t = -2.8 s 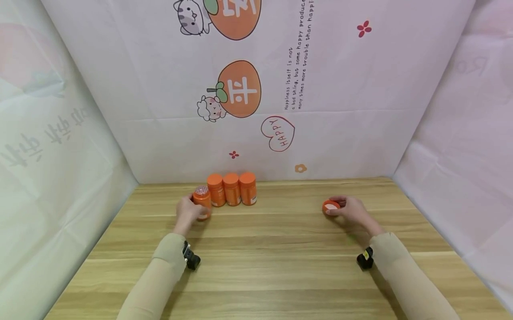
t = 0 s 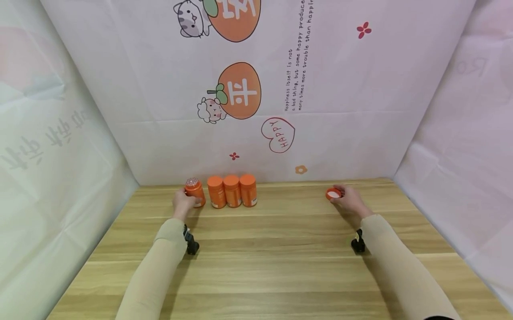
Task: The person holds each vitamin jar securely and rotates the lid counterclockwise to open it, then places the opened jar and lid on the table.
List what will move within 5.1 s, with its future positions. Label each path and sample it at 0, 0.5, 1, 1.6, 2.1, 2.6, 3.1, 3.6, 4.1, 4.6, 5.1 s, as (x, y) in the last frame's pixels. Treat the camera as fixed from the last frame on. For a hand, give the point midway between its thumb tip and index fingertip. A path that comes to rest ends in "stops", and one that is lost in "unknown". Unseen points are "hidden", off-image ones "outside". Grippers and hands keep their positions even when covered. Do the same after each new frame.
left hand: (200, 195) (199, 194) (195, 197) (194, 201) (200, 204) (207, 203) (215, 198) (221, 196) (222, 197) unknown
right hand: (337, 192) (338, 192) (342, 195) (349, 200) (348, 208) (341, 212) (331, 215) (325, 216) (320, 217) (317, 218) (315, 218)

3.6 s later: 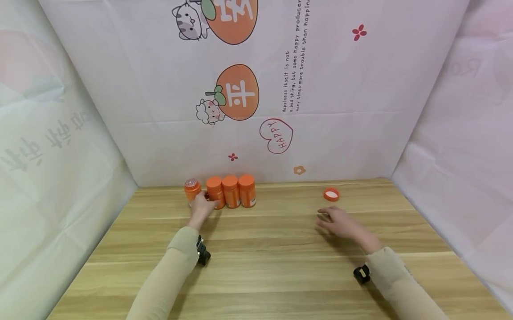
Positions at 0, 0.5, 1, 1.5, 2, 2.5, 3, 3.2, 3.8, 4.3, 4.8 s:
orange vitamin jar: (216, 192) (216, 192) (215, 193) (215, 194) (213, 197) (217, 201) (227, 203) (230, 204) (243, 206) (251, 207) (257, 210)
right hand: (322, 215) (318, 217) (315, 218) (313, 218) (312, 217) (308, 218) (304, 217) (303, 217) (300, 216) (296, 215) (293, 215)

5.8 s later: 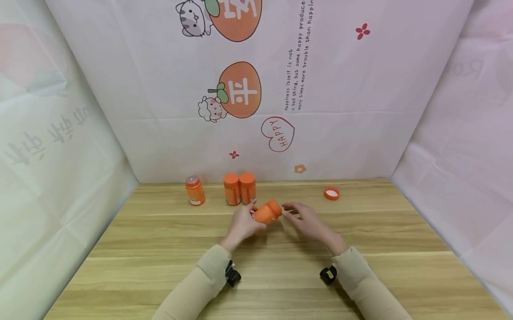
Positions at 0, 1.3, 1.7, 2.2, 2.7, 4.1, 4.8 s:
orange vitamin jar: (267, 213) (274, 222) stops
left hand: (268, 219) (275, 229) stops

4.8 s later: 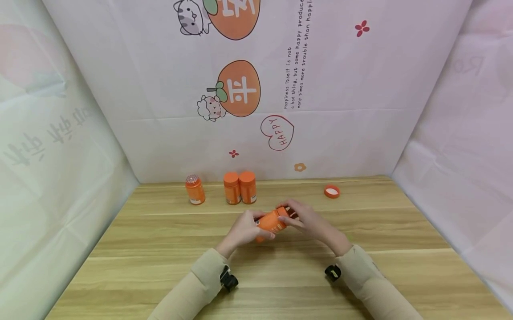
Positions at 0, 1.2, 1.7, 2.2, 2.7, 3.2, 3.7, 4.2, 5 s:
right hand: (282, 214) (286, 212) (287, 212) (288, 214) (288, 216) (292, 220) (291, 213) (291, 205) (291, 212)

